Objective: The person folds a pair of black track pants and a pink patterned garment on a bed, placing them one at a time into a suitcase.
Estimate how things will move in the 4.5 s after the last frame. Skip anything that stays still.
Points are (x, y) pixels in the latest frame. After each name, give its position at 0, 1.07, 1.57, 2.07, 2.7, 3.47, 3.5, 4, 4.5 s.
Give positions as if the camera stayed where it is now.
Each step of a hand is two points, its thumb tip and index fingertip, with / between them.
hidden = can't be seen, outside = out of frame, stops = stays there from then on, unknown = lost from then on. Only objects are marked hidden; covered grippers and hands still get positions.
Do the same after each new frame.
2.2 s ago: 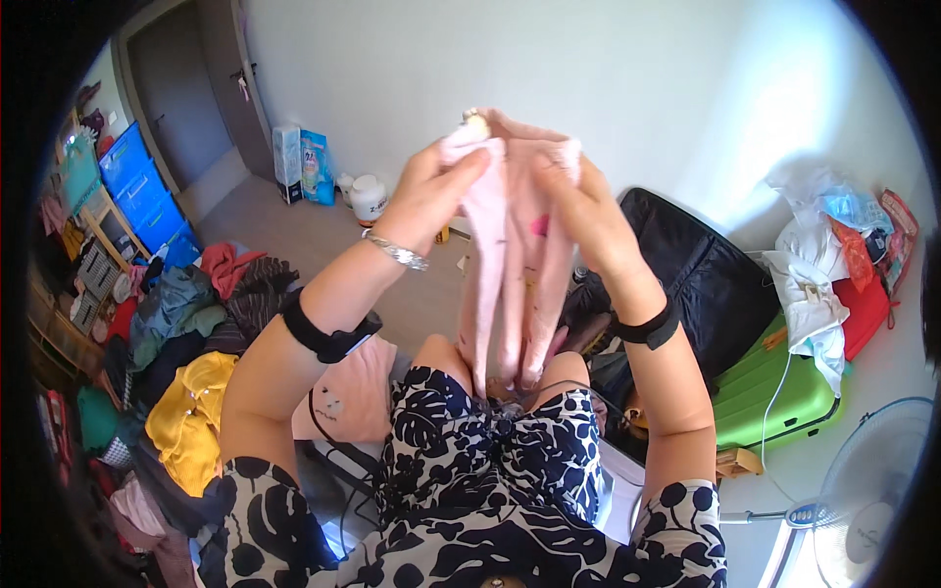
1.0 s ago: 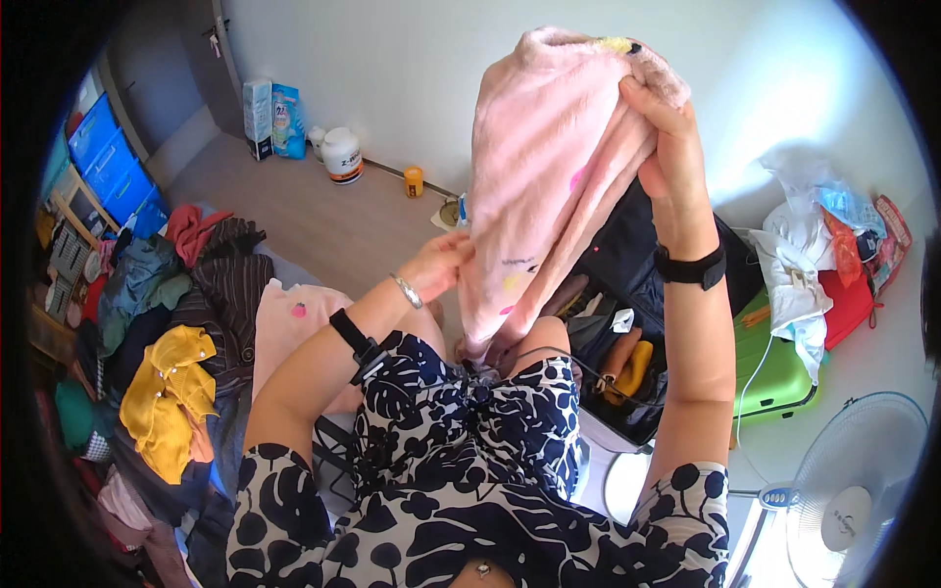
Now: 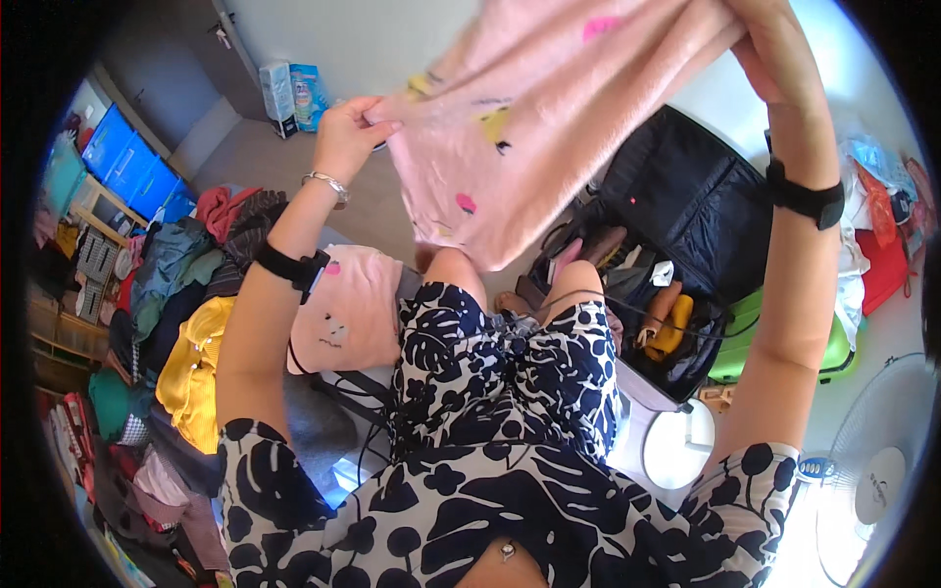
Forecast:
pink patterned pajama pants: (529, 110) (533, 114) (487, 131) (444, 84) (485, 103) (441, 150) (450, 159) (464, 176) (499, 142)
left hand: (394, 120)/(384, 99) (443, 103)/(440, 88) (433, 114)/(432, 98) (402, 119)/(401, 106) (399, 102)/(400, 106) (339, 169)/(377, 154) (346, 177)/(384, 163) (373, 145)/(376, 128) (416, 67)/(402, 44)

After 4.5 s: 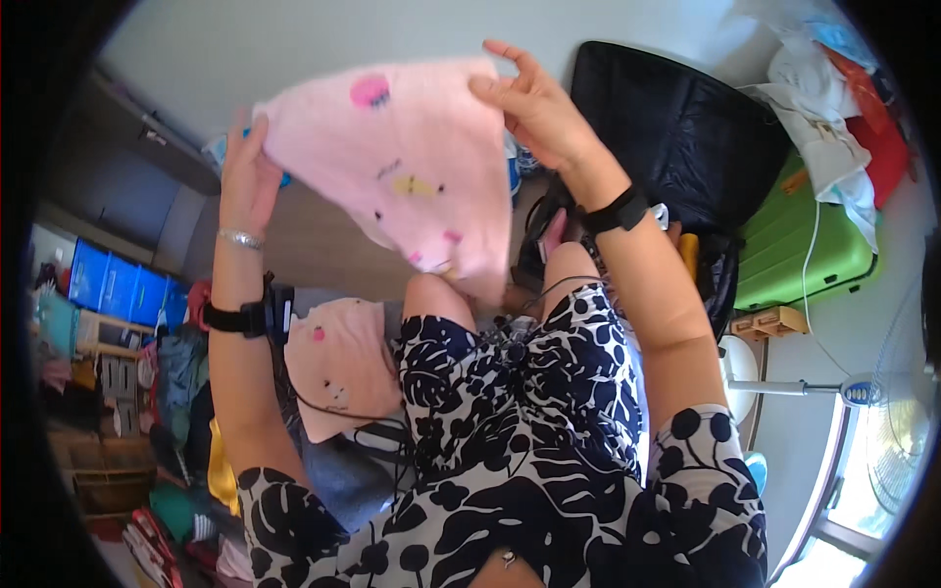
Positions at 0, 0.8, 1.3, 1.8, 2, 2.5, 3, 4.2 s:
pink patterned pajama pants: (412, 162) (435, 207) (430, 204) (515, 120) (517, 156) (374, 359) (375, 364) (360, 358)
left hand: (295, 125)/(280, 103) (365, 146)/(306, 97) (359, 151)/(294, 93) (486, 73)/outside (482, 91)/outside (264, 416)/(263, 399) (400, 385)/(379, 369) (425, 354)/(419, 338)
right hand: (466, 109)/(476, 77) (469, 108)/(449, 46) (494, 136)/(464, 58) outside outside (322, 293)/(303, 274) (442, 342)/(463, 329) (424, 332)/(421, 307)

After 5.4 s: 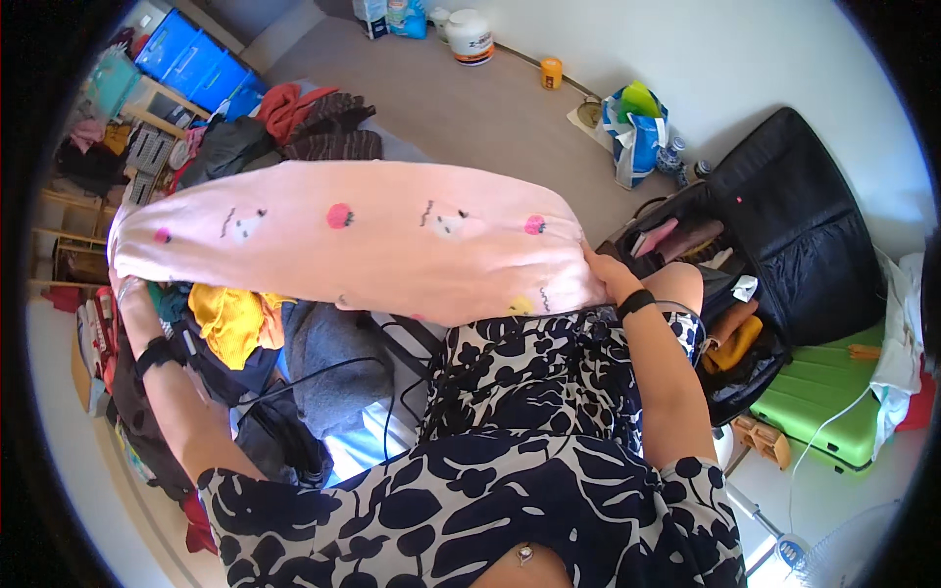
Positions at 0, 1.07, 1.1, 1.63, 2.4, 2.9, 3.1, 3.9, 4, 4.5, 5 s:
pink patterned pajama pants: (375, 238) (430, 251) (437, 251) (443, 252) (438, 245) (406, 243) (415, 239) (508, 268) (505, 269) (517, 273) (577, 185)
folded pink pajama top: (398, 174) (398, 174) (398, 174) (398, 174) (398, 174) (398, 174) (398, 174) (398, 174) (398, 174) (398, 174) (406, 243)
left hand: (146, 221)/(145, 210) (249, 168)/(248, 154) (296, 170)/(290, 154) (310, 244)/(301, 243) (290, 230)/(289, 213) (301, 231)/(300, 218) (314, 222)/(313, 210) (537, 342)/(568, 300) (536, 342)/(564, 298) (470, 283)/(467, 255) (401, 293)/(406, 299)
right hand: (580, 238)/(583, 259) (600, 216)/(584, 218) (602, 215)/(587, 216) (597, 221)/(579, 228) (602, 193)/(615, 167) (518, 226)/(533, 206) (508, 231)/(532, 214) (562, 289)/(551, 275) (563, 284)/(549, 271) (540, 309)/(529, 281) (588, 237)/(601, 200)

